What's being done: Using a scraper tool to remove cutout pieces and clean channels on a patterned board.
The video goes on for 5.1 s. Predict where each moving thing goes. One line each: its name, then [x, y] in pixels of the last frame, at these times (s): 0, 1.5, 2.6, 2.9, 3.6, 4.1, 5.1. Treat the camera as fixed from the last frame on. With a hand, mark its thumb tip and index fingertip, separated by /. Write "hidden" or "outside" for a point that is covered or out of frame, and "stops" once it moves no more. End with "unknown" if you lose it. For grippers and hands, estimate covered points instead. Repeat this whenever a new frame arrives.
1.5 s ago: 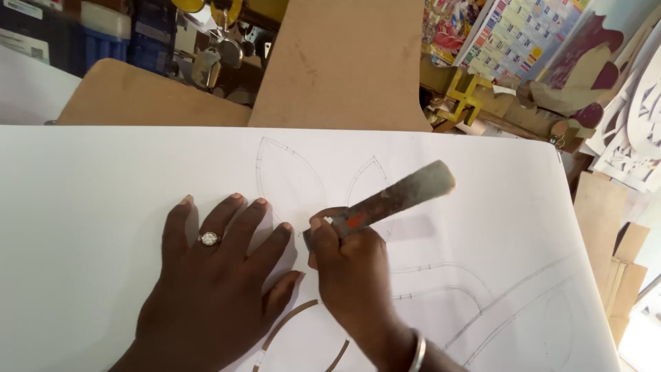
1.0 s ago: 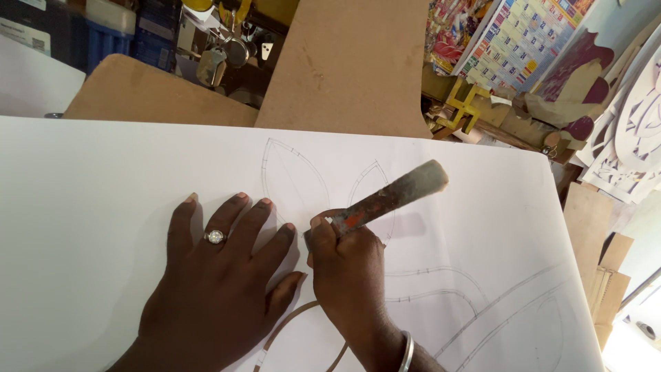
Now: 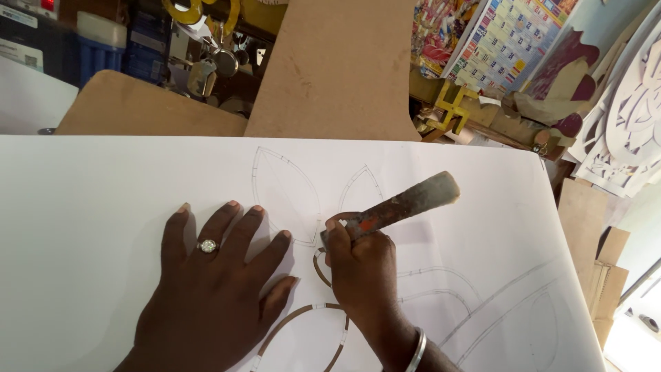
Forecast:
flat metal scraper blade: [393, 210] [378, 213] [418, 248] [414, 249] [419, 251] [392, 231] [378, 215]
left hand: [286, 284]/[278, 237] [298, 252]/[300, 227] [290, 245]/[302, 232] [294, 242]/[299, 247] [290, 315]/[304, 290] [311, 300]/[308, 255] [307, 306]/[303, 266]
right hand: [335, 226]/[324, 243] [319, 233]/[325, 263] [353, 251]/[341, 259] [350, 252]/[338, 258] [354, 251]/[343, 257] [332, 240]/[326, 250] [328, 243]/[335, 272]

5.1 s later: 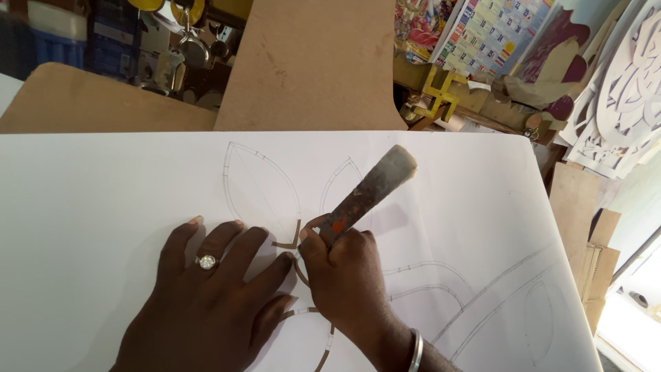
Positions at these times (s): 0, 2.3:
flat metal scraper blade: [360, 199] [376, 232]
right hand: [308, 232]/[317, 263] [305, 225]/[301, 224]

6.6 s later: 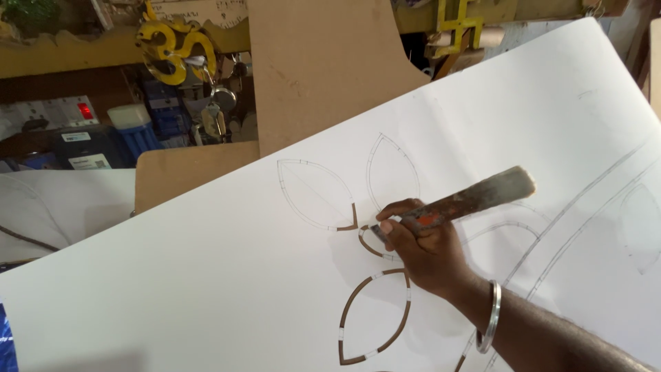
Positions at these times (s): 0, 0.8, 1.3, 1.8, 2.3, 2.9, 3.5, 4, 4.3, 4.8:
flat metal scraper blade: [456, 205] [482, 269] [476, 270] [410, 164] [381, 155] [381, 157] [370, 164] [408, 209] [398, 206] [388, 188]
right hand: [386, 226]/[384, 234] [408, 274]/[404, 271] [404, 275]/[401, 269] [364, 209]/[367, 206] [348, 207]/[352, 206] [349, 208]/[352, 204] [351, 212]/[356, 206] [340, 235]/[343, 236] [333, 224]/[340, 228] [335, 228]/[343, 232]

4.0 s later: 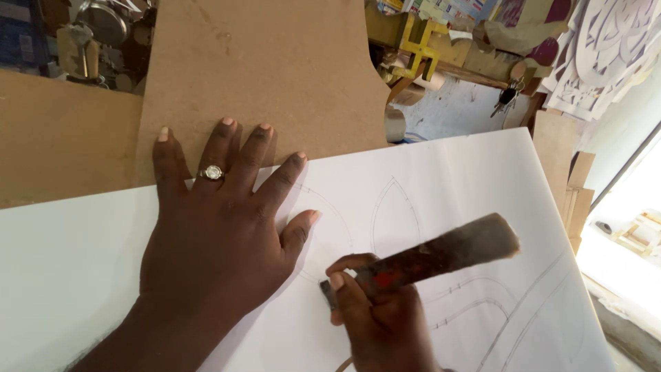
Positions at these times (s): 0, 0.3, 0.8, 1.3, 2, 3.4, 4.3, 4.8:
flat metal scraper blade: [423, 261] [416, 257] [406, 230] [454, 282] [450, 282] [317, 148] [333, 121] [312, 129]
left hand: [308, 218]/[288, 158] [306, 217]/[288, 158] [302, 219]/[284, 158] [324, 272]/[308, 183] [333, 262]/[319, 186] [291, 268]/[263, 184] [288, 268]/[269, 195] [289, 269]/[278, 188]
right hand: [333, 275]/[331, 274] [330, 261]/[330, 264] [329, 265]/[331, 268] [369, 274]/[362, 276] [370, 275]/[366, 273] [282, 215]/[278, 196] [287, 188]/[291, 188] [281, 193]/[289, 189]

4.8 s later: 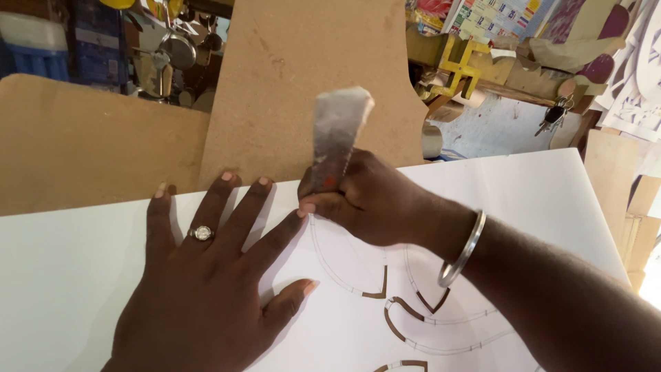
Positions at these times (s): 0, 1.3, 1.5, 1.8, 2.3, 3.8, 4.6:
flat metal scraper blade: [334, 147] [401, 181] [394, 171] [390, 165] [386, 166] [377, 185] [373, 206]
left hand: [306, 283]/[298, 204] [288, 272]/[279, 207] [289, 271]/[278, 204] [288, 275]/[279, 203] [289, 276]/[278, 204] stops
right hand: [301, 208]/[311, 205] [327, 210]/[328, 236] [326, 208]/[330, 234] [324, 210]/[327, 227] [323, 216]/[324, 232] [324, 247]/[331, 257] [337, 269]/[350, 275]

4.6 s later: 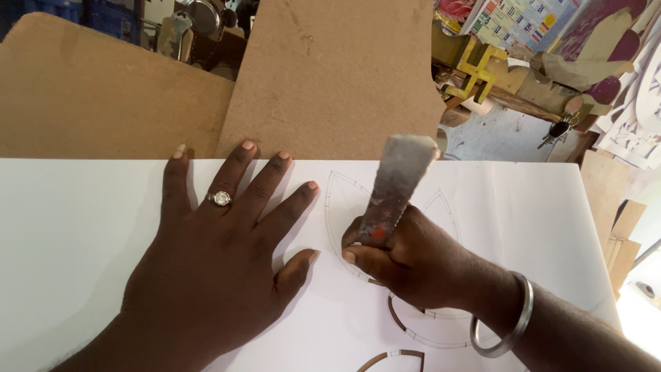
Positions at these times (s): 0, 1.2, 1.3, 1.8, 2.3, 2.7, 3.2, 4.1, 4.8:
flat metal scraper blade: [393, 195] [414, 157] [416, 158] [416, 161] [405, 143] [399, 145] [393, 149] [383, 168] [375, 198]
right hand: [351, 253]/[362, 260] [340, 189]/[337, 209] [341, 190]/[338, 207] [342, 191]/[338, 204] [336, 185]/[336, 204] [333, 190]/[332, 207] [330, 202]/[336, 221] [334, 234]/[344, 242] [346, 260]/[348, 253]

